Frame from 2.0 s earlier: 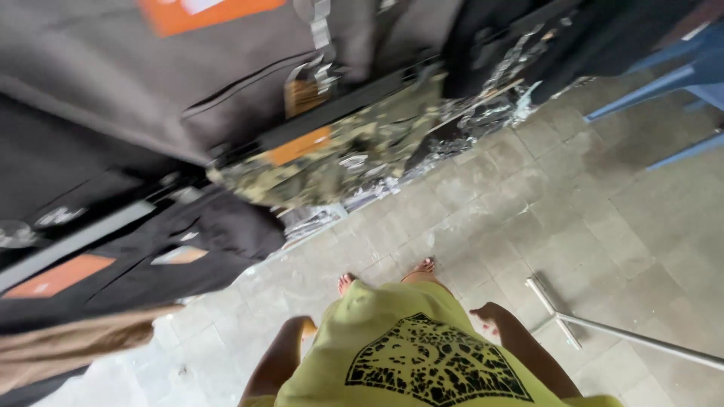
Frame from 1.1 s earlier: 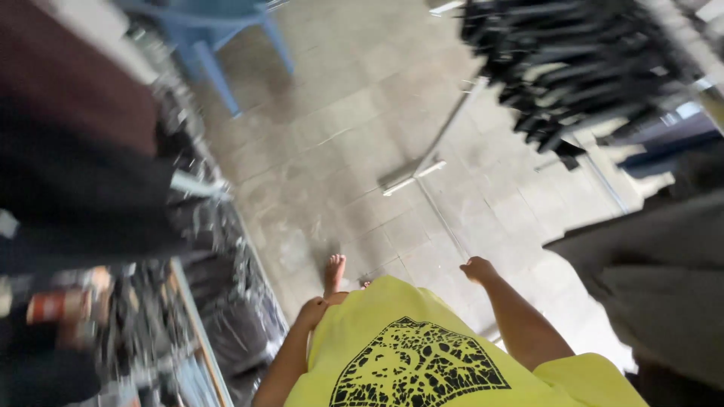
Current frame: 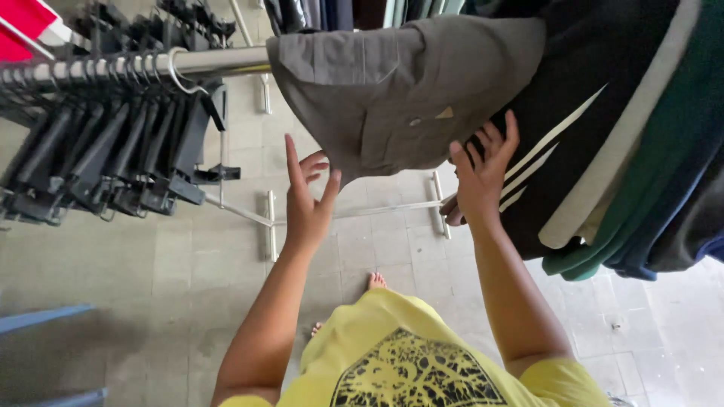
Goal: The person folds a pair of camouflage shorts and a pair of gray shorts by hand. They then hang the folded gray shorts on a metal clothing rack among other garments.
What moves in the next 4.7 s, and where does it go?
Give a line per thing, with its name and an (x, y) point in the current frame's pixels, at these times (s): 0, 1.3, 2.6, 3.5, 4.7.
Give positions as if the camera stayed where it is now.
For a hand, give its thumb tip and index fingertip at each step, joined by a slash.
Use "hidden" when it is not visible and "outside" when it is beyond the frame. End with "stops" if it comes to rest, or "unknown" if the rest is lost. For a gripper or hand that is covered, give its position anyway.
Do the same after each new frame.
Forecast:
gray cargo shorts: (402, 96) (398, 96) (385, 104) (377, 179) (329, 239)
left hand: (335, 174)/(285, 140) (333, 159)/(342, 157) (327, 194)/(300, 173) (298, 223)/(270, 191) (297, 284)/(316, 251)
right hand: (457, 141)/(512, 115) (466, 119)/(512, 110) (479, 154)/(481, 137) (450, 177)/(450, 172) (352, 282)/(350, 260)

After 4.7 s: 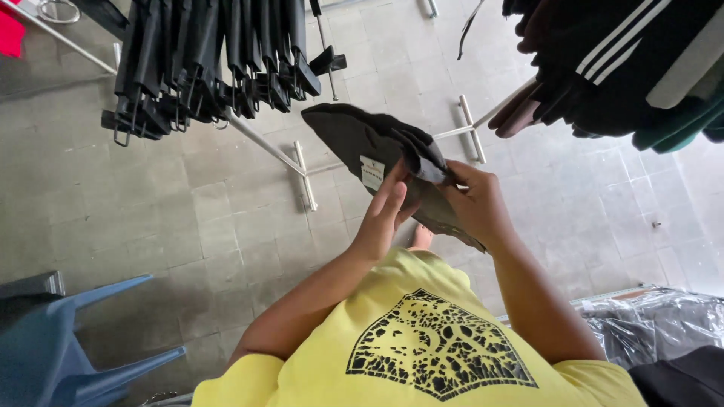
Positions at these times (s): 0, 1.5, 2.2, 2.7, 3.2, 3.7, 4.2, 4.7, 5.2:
gray cargo shorts: (390, 161) (389, 135) (383, 163) (374, 196) (368, 188) (382, 172) (440, 137) (463, 118) (470, 124)
left hand: (405, 182)/(405, 156) (374, 172)/(399, 162) (400, 165)/(399, 163) (387, 180)/(391, 176) (384, 183)/(386, 170) (392, 160)/(396, 157) (433, 123)/(434, 116) (456, 102)/(457, 95) (462, 110)/(471, 106)
right hand: (442, 184)/(436, 164) (391, 201)/(405, 155) (422, 186)/(412, 162) (401, 200)/(400, 177) (404, 183)/(399, 170) (429, 161)/(423, 143) (481, 122)/(476, 103) (495, 110)/(492, 93) (512, 107)/(504, 90)

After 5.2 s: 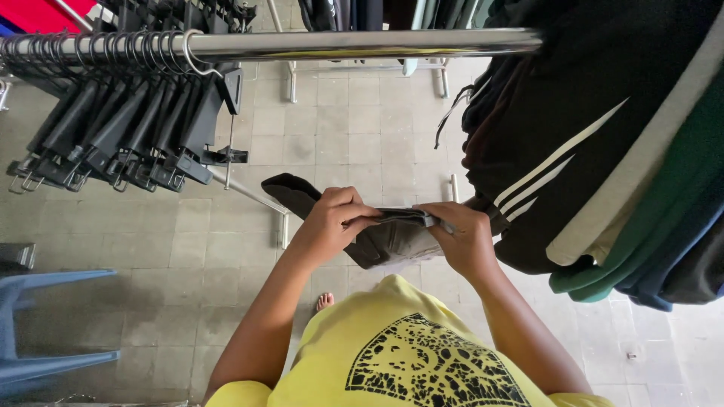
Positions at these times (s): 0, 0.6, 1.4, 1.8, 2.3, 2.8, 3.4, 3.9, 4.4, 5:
gray cargo shorts: (379, 230) (386, 231) (385, 221) (378, 214) (346, 202) (289, 212) (287, 217) (317, 221) (315, 221) (320, 228)
left hand: (375, 215)/(380, 215) (380, 222)/(377, 208) (354, 226)/(350, 199) (370, 216)/(371, 179) (357, 181)/(361, 178) (319, 173)/(320, 169) (318, 184)/(319, 177) (316, 204)/(317, 197) (312, 199)/(314, 196) (322, 208)/(331, 204)
right hand: (425, 223)/(416, 206) (433, 226)/(423, 205) (444, 206)/(442, 194) (421, 202)/(418, 189) (332, 235)/(352, 216) (315, 229)/(325, 205) (342, 196)/(376, 162) (350, 210)/(354, 197) (349, 217)/(350, 200) (365, 221)/(365, 207)

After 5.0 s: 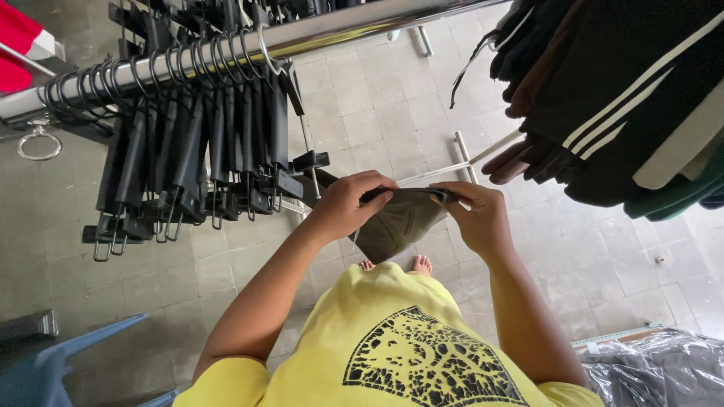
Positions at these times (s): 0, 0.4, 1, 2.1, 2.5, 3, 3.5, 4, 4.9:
gray cargo shorts: (393, 217) (424, 214) (553, 220) (653, 249) (605, 273) (628, 362) outside outside outside
left hand: (392, 196)/(399, 189) (435, 199)/(439, 194) (508, 190)/(511, 178) (627, 140)/(632, 135) (614, 277)/(640, 274) (656, 365)/(655, 366) outside outside outside
right hand: (435, 197)/(433, 184) (468, 215)/(471, 183) (635, 235)/(641, 222) (717, 367)/outside (606, 323)/(624, 324) outside outside outside outside

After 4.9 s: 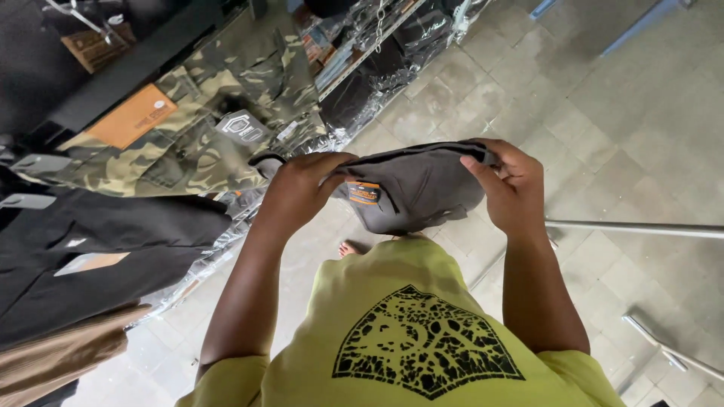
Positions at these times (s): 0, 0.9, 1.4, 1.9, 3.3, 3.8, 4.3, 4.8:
gray cargo shorts: (402, 187) (508, 100) (464, 92) (447, 72) (490, 33) (512, 41) (516, 30) (493, 31)
left hand: (349, 176)/(357, 156) (504, 82)/(513, 69) (459, 62)/(466, 45) (410, 121)/(423, 88) (471, 50)/(478, 1) (507, 23)/(509, 21) (520, 8)/outside (431, 43)/(440, 33)
right hand: (466, 157)/(464, 148) (555, 84)/(549, 79) (510, 65)/(510, 59) (504, 44)/(500, 30) (528, 33)/(519, 27) (544, 21)/(541, 21) (547, 8)/(542, 0) outside

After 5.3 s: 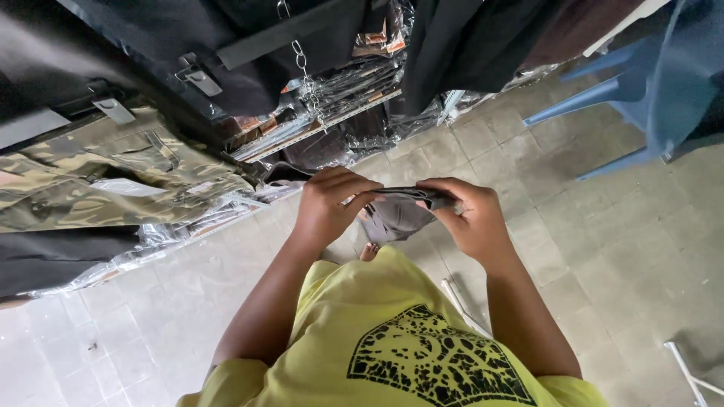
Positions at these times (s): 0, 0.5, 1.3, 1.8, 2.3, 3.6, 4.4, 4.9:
gray cargo shorts: (387, 210) (362, 216) (310, 194) (364, 186) (390, 131) (404, 86) (401, 87) (397, 91)
left hand: (382, 194)/(382, 187) (360, 191)/(359, 190) (306, 183)/(313, 171) (358, 173)/(366, 163) (388, 115)/(389, 87) outside outside (407, 4)/outside
right hand: (422, 201)/(418, 188) (398, 203)/(406, 194) (343, 196)/(347, 187) (397, 173)/(389, 170) (414, 115)/(412, 112) (415, 42)/(408, 29) (418, 34)/outside (410, 53)/(412, 18)

